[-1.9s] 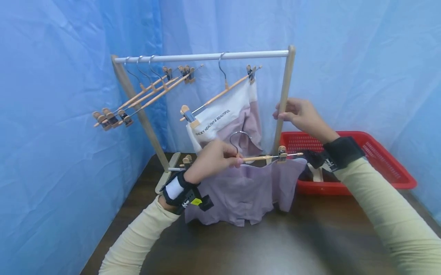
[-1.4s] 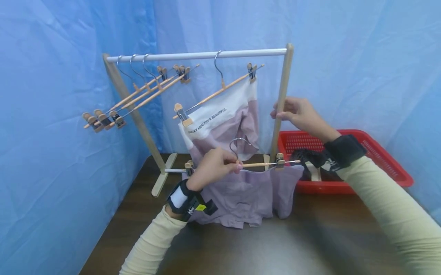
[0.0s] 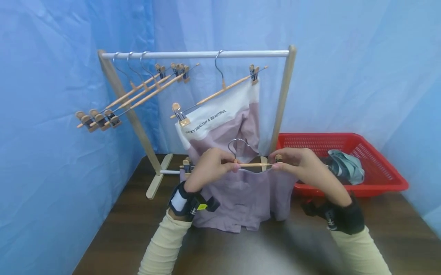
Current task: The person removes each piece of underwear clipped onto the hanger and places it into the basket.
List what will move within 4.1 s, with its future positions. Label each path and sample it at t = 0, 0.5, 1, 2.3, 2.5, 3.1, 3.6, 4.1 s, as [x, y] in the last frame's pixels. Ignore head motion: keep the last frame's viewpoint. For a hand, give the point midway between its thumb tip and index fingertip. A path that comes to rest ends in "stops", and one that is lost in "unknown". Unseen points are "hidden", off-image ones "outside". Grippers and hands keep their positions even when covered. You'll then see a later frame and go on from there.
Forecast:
wooden clip hanger: [238, 165] [241, 165] [242, 166] [243, 167] [242, 166] [243, 168] [244, 173] [243, 181]
mauve underwear: [243, 198] [244, 197] [244, 199] [244, 206] [243, 205] [243, 206] [241, 208] [239, 211]
left hand: [236, 167] [239, 167] [241, 168] [243, 169] [242, 168] [244, 170] [242, 177] [241, 184]

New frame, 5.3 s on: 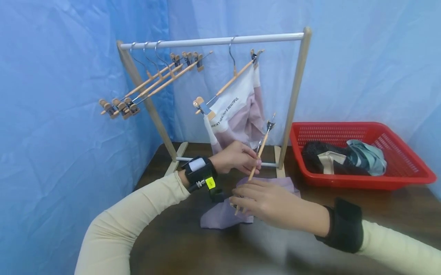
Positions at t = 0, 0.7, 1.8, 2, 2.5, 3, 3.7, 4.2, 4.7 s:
wooden clip hanger: [258, 160] [263, 164] [262, 165] [262, 165] [263, 165] [264, 164] [264, 163] [262, 156] [257, 136]
left hand: [257, 163] [262, 168] [263, 167] [262, 166] [263, 166] [265, 166] [265, 166] [263, 158] [257, 138]
right hand: [236, 207] [234, 213] [238, 216] [239, 217] [240, 215] [240, 215] [241, 213] [240, 209] [238, 198]

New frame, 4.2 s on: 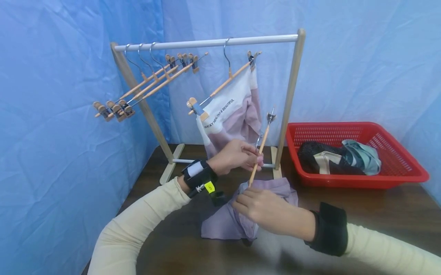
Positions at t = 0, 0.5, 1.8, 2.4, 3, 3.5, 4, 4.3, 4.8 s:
wooden clip hanger: [258, 157] [252, 138] [238, 141] [234, 141] [228, 143] [230, 143] stops
mauve underwear: [236, 214] [236, 214] [242, 213] [243, 211] [248, 219] [258, 217] [283, 177] [306, 157] [344, 126]
left hand: [259, 159] [253, 139] [239, 143] [235, 144] stops
right hand: [237, 210] [235, 199] [245, 198] [246, 201] [251, 204] [255, 195] [273, 161] [297, 139] [341, 104]

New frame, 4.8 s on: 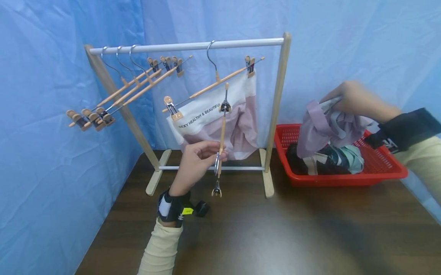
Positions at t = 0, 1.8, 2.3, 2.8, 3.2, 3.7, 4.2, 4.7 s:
mauve underwear: [331, 128] hidden [324, 151] [327, 151] [326, 148] stops

